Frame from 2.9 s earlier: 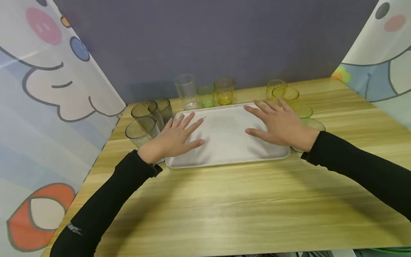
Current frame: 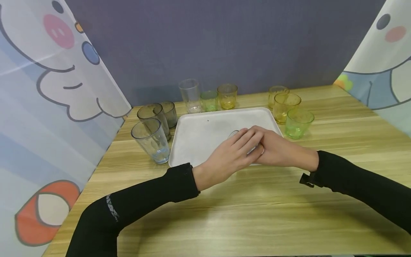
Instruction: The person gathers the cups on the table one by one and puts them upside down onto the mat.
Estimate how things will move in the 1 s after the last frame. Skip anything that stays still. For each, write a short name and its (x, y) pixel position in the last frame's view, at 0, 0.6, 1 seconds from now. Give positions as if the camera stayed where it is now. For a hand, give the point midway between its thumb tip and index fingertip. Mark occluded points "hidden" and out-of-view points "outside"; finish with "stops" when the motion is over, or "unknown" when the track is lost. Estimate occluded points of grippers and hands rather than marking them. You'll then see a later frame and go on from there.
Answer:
small blue glass: (239, 137) (245, 146) (223, 134)
left hand: (253, 152) (247, 150) (227, 136)
right hand: (242, 149) (250, 145) (268, 153)

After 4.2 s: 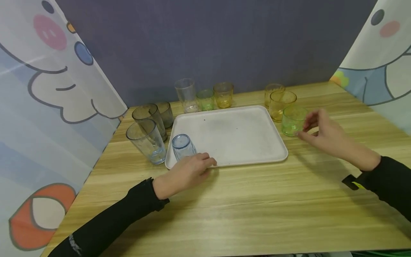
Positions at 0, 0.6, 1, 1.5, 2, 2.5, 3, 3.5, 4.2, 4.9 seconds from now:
small green glass: (294, 121) (294, 121) (293, 119) (273, 120) (257, 137) (247, 143) (249, 143) (235, 141) (220, 143) (218, 148)
left hand: (212, 172) (208, 169) (208, 169) (209, 170) (214, 172) (244, 153) (249, 143) (239, 143) (221, 142) (216, 143)
right hand: (303, 127) (301, 115) (299, 114) (273, 118) (252, 137) (241, 144) (235, 143) (244, 141) (277, 155) (275, 156)

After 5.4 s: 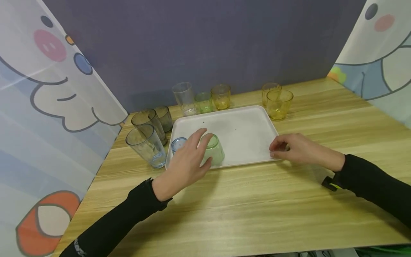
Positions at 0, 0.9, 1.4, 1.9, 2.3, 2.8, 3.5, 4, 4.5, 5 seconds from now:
large yellow glass: (279, 104) (279, 104) (277, 104) (277, 105) (269, 102) (254, 118) (254, 135) (254, 137) (253, 133) (246, 136)
left hand: (211, 148) (198, 172) (197, 172) (196, 171) (196, 172) (219, 161) (249, 135) (256, 139) (256, 131) (251, 134)
right hand: (273, 154) (294, 105) (287, 99) (284, 102) (276, 102) (258, 118) (244, 136) (254, 133) (274, 151) (281, 163)

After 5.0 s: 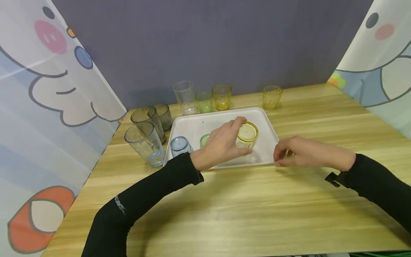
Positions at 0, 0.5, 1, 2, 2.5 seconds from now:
large yellow glass: (246, 138) (242, 144) stops
left hand: (250, 136) (246, 141) (246, 136) (202, 171) (201, 170)
right hand: (279, 166) (280, 167) (280, 167) (280, 117) (279, 88)

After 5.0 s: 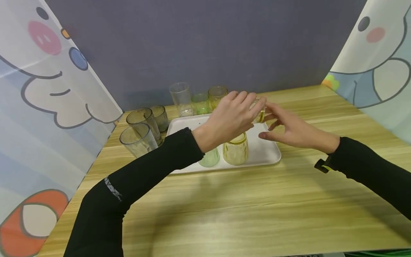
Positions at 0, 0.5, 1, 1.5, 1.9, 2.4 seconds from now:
small yellow glass: (258, 113) (269, 112) (271, 134) (266, 143) stops
left hand: (261, 109) (277, 112) (279, 130) (274, 141) (273, 141) (271, 135)
right hand: (259, 121) (271, 169) (279, 176) (279, 175) (279, 175) (278, 172)

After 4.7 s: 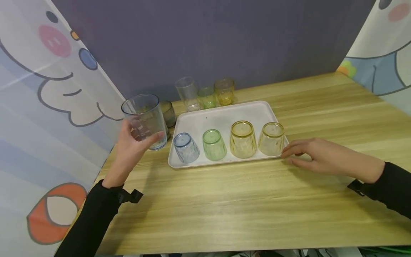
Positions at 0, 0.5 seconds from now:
tall blue glass: (146, 121) (190, 109)
left hand: (148, 126) (189, 111)
right hand: (288, 163) (248, 143)

